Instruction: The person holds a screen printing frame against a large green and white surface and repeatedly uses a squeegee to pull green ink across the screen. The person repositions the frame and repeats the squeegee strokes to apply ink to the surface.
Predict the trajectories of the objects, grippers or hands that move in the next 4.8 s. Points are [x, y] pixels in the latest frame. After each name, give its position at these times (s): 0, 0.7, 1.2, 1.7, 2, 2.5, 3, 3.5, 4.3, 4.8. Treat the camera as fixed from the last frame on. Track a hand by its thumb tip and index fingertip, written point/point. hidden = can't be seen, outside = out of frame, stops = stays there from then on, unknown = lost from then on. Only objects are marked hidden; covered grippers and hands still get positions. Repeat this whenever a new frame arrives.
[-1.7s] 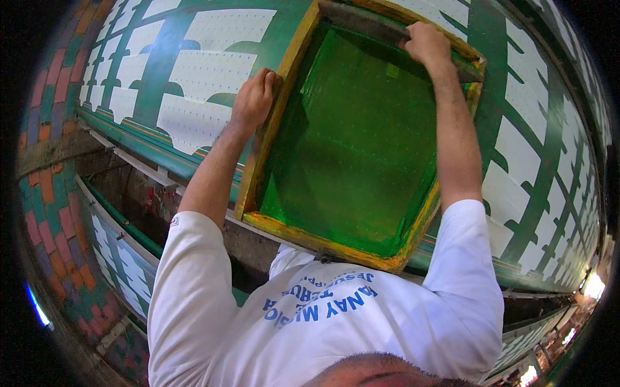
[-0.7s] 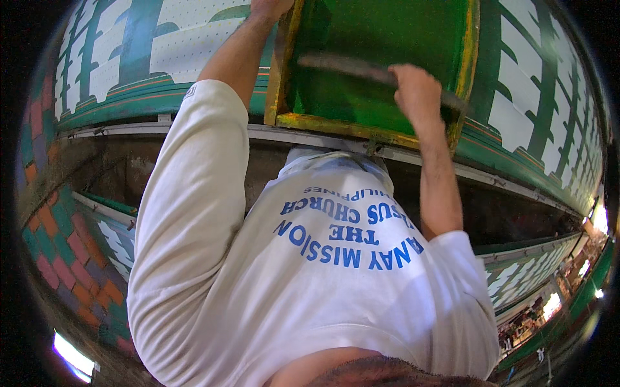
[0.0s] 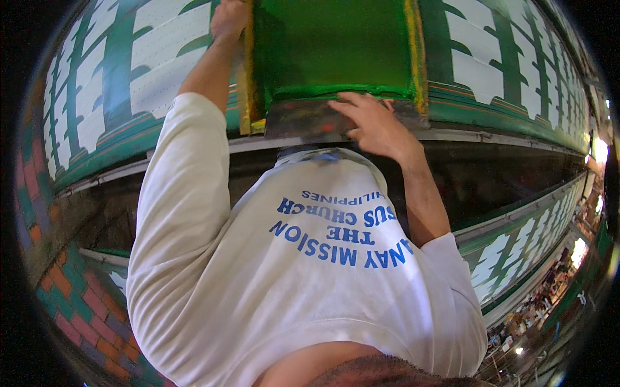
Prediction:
yellow wooden printing frame with green screen: [331, 37] [312, 46] [333, 28] [335, 17] [418, 21] [466, 49] [469, 50] [454, 62] [461, 56] [463, 49]
dark paint-stained squeegee: [341, 118] [485, 112] [381, 105] [399, 104] [467, 108] [492, 126] [495, 127] [482, 118] [471, 100] [466, 12]
left hand: [237, 2]/[230, 1] [220, 2]/[215, 5] [214, 7]/[213, 10] [209, 7]/[207, 11] outside outside [390, 3]/outside [400, 5]/[395, 3] [407, 0]/[399, 0] outside/[403, 10]
right hand: [353, 128]/[333, 99] [516, 190]/[511, 177] [406, 87]/[415, 73] [422, 83]/[429, 67] [475, 89]/[479, 77] [500, 105]/[502, 95] [502, 116]/[503, 102] [490, 122]/[482, 111] [482, 111]/[475, 94] [466, 17]/[456, 8]

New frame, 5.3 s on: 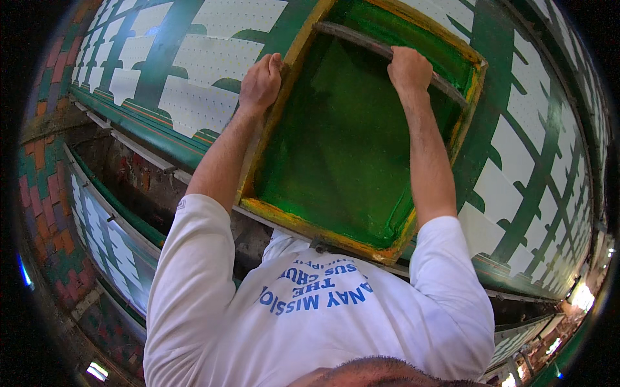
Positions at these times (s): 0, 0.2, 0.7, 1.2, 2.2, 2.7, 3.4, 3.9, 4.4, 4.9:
yellow wooden printing frame with green screen: [360, 131] [359, 128] [359, 125] [355, 142] [352, 137] [357, 148] [403, 147] [482, 201] [486, 209] [472, 198]
dark paint-stained squeegee: [395, 55] [404, 38] [411, 51] [375, 145] [323, 220] [322, 228] [353, 243] [442, 270] [447, 273] [447, 264]
left hand: [277, 55]/[277, 66] [275, 55]/[275, 64] [274, 53]/[273, 60] [288, 49]/[281, 50] [287, 45]/[276, 40] [280, 47]/[271, 42] [305, 47]/[294, 43] [455, 134]/[440, 121] [455, 139]/[439, 126] [456, 137]/[444, 125]
right hand: [395, 58]/[398, 58] [407, 44]/[405, 33] [409, 56]/[413, 55] [374, 155]/[376, 156] [327, 230]/[329, 226] [401, 219]/[420, 209] [434, 235]/[451, 221] [484, 255]/[496, 246] [483, 266]/[493, 255] [461, 285]/[460, 277]

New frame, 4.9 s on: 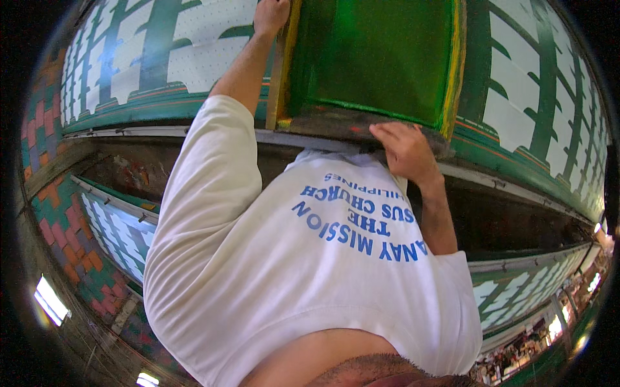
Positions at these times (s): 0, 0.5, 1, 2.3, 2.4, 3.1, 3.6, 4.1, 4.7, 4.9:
yellow wooden printing frame with green screen: [376, 46] [373, 48] [370, 39] [371, 62] [370, 64] [371, 51] [376, 46] [381, 35] [494, 80] [506, 97]
dark paint-stained squeegee: [366, 127] [372, 91] outside [379, 91] [373, 111] [365, 129] [359, 136] [358, 138] [480, 167] [492, 173]
left hand: outside outside outside/[277, 5] outside outside outside outside outside/[258, 1] [429, 19]/[413, 11] [455, 31]/[440, 22]
right hand: [391, 145]/[375, 128] [384, 104]/[380, 82] outside [394, 95]/[383, 80] [389, 116]/[379, 101] [371, 148]/[367, 120] [440, 117]/[457, 106] [443, 123]/[455, 106] [517, 154]/[524, 142] [521, 159]/[529, 148]

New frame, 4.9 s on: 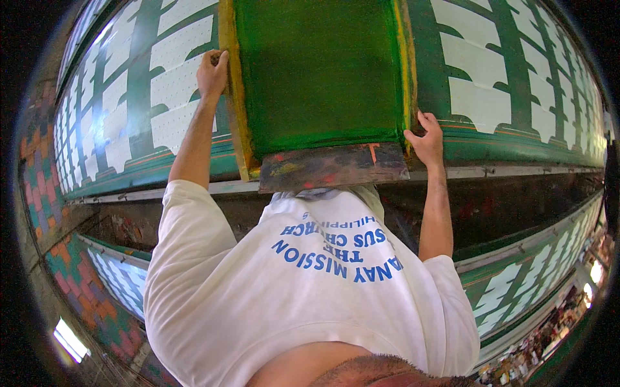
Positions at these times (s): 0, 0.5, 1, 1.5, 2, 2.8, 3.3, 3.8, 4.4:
yellow wooden printing frame with green screen: [322, 70] [322, 63] [319, 58] [320, 68] [315, 72] [324, 86] [323, 74] [326, 81] [324, 76]
dark paint-stained squeegee: [333, 167] [334, 165] [337, 155] [325, 85] outside [343, 3] [339, 143] [336, 156] [333, 165]
left hand: [225, 52]/[217, 53] [229, 49]/[223, 51] [238, 50]/[235, 49] [230, 49]/[234, 51] [225, 55]/[229, 57] [226, 54]/[227, 56] [236, 45]/[233, 50] [234, 46]/[228, 49] [226, 50]/[219, 52]
right hand: [405, 130]/[417, 110] [384, 157]/[391, 129] [352, 168]/[337, 150] [335, 94]/[324, 79] outside [331, 3]/outside [353, 147]/[338, 132] [345, 163]/[336, 147] [403, 123]/[415, 108]

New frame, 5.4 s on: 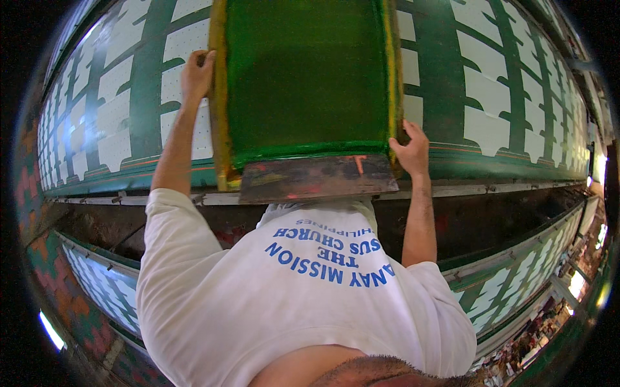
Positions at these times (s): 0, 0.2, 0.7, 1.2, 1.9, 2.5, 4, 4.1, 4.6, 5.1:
yellow wooden printing frame with green screen: [305, 73] [350, 79] [359, 85] [355, 91] [355, 86] [353, 85] [355, 100] [355, 97] [359, 99] [362, 90]
dark paint-stained squeegee: [318, 179] [359, 183] [367, 182] [368, 170] [356, 68] outside [368, 160] [367, 169] [365, 182] [364, 185]
left hand: [213, 53]/[205, 54] [258, 51]/[247, 51] [270, 51]/[258, 52] [267, 45]/[264, 47] [263, 49]/[266, 52] [259, 56]/[260, 62] [274, 44]/[262, 48] [272, 44]/[260, 48] [262, 47]/[246, 50] [257, 52]/[243, 55]
right hand: [392, 138]/[404, 119] [422, 146]/[431, 131] [426, 158]/[434, 139] [390, 185]/[378, 171] [365, 71]/[365, 67] outside [384, 168]/[374, 156] [376, 172]/[372, 164] [424, 149]/[432, 134] [427, 146]/[434, 132]

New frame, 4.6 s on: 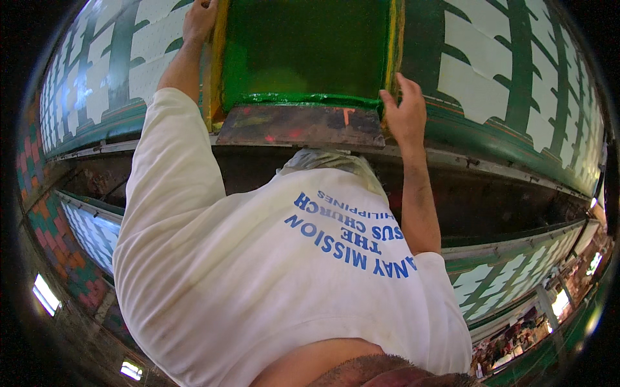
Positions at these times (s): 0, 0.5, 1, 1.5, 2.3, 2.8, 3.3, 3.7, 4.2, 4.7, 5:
yellow wooden printing frame with green screen: [305, 39] [310, 29] [404, 28] [467, 61] [432, 66] [457, 64] [462, 58] [461, 59] [460, 59] [452, 75] [457, 72]
dark paint-stained squeegee: [300, 126] [299, 129] [403, 131] [462, 151] [463, 147] [467, 143] [468, 46] outside outside [474, 66] [468, 129]
left hand: outside/[205, 4] [211, 5]/[202, 9] outside [393, 2]/outside outside outside [397, 4]/[387, 8] [398, 4]/[390, 9] [395, 4]/[386, 9] [391, 4]/outside outside/[388, 0]
right hand: [376, 94]/[392, 78] [384, 93]/[399, 79] [465, 105]/[474, 94] [501, 129]/[508, 118] [491, 150]/[498, 132] [474, 153]/[472, 137] [478, 54]/[474, 47] outside outside [482, 73]/[477, 65] [479, 132]/[473, 121]

